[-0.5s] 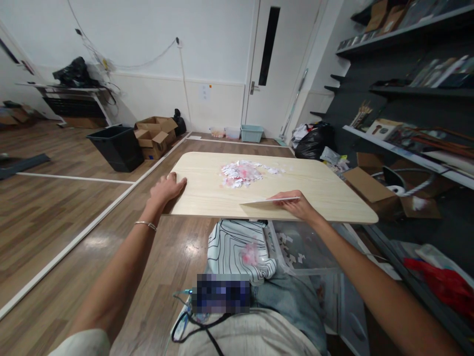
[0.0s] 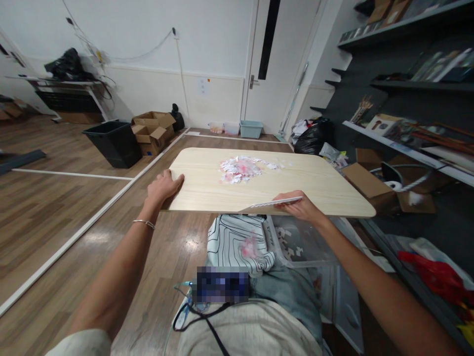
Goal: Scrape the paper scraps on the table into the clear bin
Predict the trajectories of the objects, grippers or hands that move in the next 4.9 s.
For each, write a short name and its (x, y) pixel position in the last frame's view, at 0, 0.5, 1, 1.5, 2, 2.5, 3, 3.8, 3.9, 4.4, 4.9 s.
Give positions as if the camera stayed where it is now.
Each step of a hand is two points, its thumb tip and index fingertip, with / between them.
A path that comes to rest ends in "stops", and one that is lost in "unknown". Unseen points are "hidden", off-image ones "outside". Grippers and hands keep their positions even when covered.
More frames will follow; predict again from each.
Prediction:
white slotted plastic scraper: (271, 204) (273, 189) (272, 189) (270, 189) (282, 179) (276, 179) (280, 176) (279, 178) (280, 178) (278, 179) (276, 179)
left hand: (183, 174)/(168, 172) (182, 175)/(170, 175) (192, 275)/(200, 271) (201, 292)/(206, 261) (198, 313)/(213, 269) (198, 299)/(213, 271) (203, 293)/(209, 267) (198, 273)/(198, 260) (185, 238)/(183, 240) unknown
right hand: (274, 205)/(275, 209) (272, 191)/(274, 192) unknown

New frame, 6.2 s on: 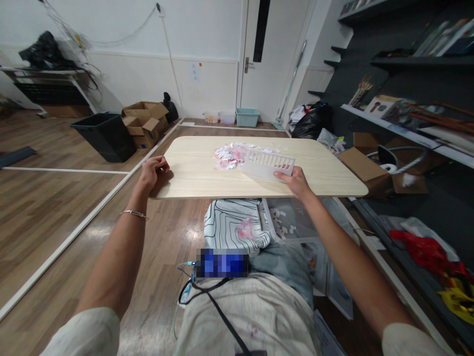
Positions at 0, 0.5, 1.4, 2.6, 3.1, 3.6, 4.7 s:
white slotted plastic scraper: (267, 165) (267, 167) (272, 164) (316, 182) (305, 174) (300, 191) (293, 169)
right hand: (270, 173)/(273, 171) (270, 175)/(272, 171) (274, 170)/(273, 167) (318, 189)/(318, 188) (306, 179)/(309, 178) (306, 190)/(313, 188) (297, 176)/(300, 172)

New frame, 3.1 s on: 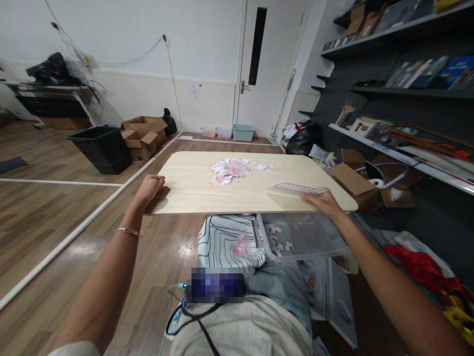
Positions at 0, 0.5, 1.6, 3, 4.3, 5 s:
white slotted plastic scraper: (298, 190) (294, 206) (287, 184) (287, 182) (285, 183) (266, 169)
right hand: (299, 194)/(302, 194) (300, 205)/(306, 203) (290, 191)/(293, 187) (288, 188)/(298, 185) (288, 190)/(293, 185) (269, 177)/(274, 175)

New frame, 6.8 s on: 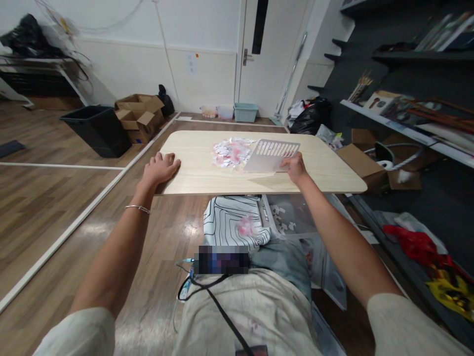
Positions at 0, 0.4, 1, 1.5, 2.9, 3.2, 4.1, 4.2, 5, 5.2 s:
white slotted plastic scraper: (272, 156) (268, 162) (268, 163) (267, 162) (267, 162) (272, 159) (275, 160) (283, 165) (291, 183) (287, 186)
right hand: (277, 157)/(285, 158) (274, 160)/(281, 160) (272, 160)/(280, 162) (273, 160)/(282, 158) (276, 160)/(282, 160) (285, 158)/(289, 159) (289, 162)/(292, 162) (296, 167)/(298, 166) (296, 192)/(297, 189) (293, 193)/(293, 194)

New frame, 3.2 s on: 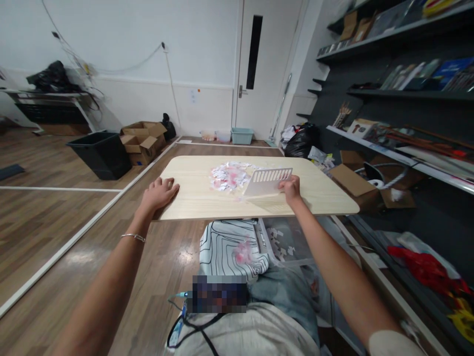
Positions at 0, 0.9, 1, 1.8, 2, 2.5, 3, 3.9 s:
white slotted plastic scraper: (267, 182) (269, 183) (277, 188) (285, 206) (282, 209) (279, 211) (277, 214) (281, 221)
right hand: (278, 182)/(283, 182) (282, 185)/(286, 185) (289, 190)/(291, 189) (290, 215)/(292, 211) (288, 217)/(288, 217) (284, 219)/(287, 219) (284, 224)/(285, 221) (288, 228)/(289, 230)

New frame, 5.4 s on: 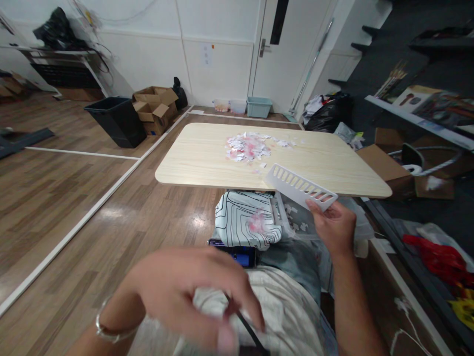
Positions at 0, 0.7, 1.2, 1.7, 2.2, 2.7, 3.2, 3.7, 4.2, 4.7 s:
white slotted plastic scraper: (299, 188) (293, 191) (284, 175) (268, 176) (266, 181) (266, 182) (292, 178) (271, 174) (266, 178) (265, 177)
left hand: outside (197, 160)/(196, 153) stops
right hand: (305, 198)/(307, 199) (298, 202)/(297, 201) (294, 184)/(290, 186) (276, 181)/(274, 185) (274, 187)/(273, 190) (274, 190)/(272, 193) (299, 186)/(301, 185) (281, 179)/(280, 180) (279, 182)/(274, 183) (279, 183)/(275, 184)

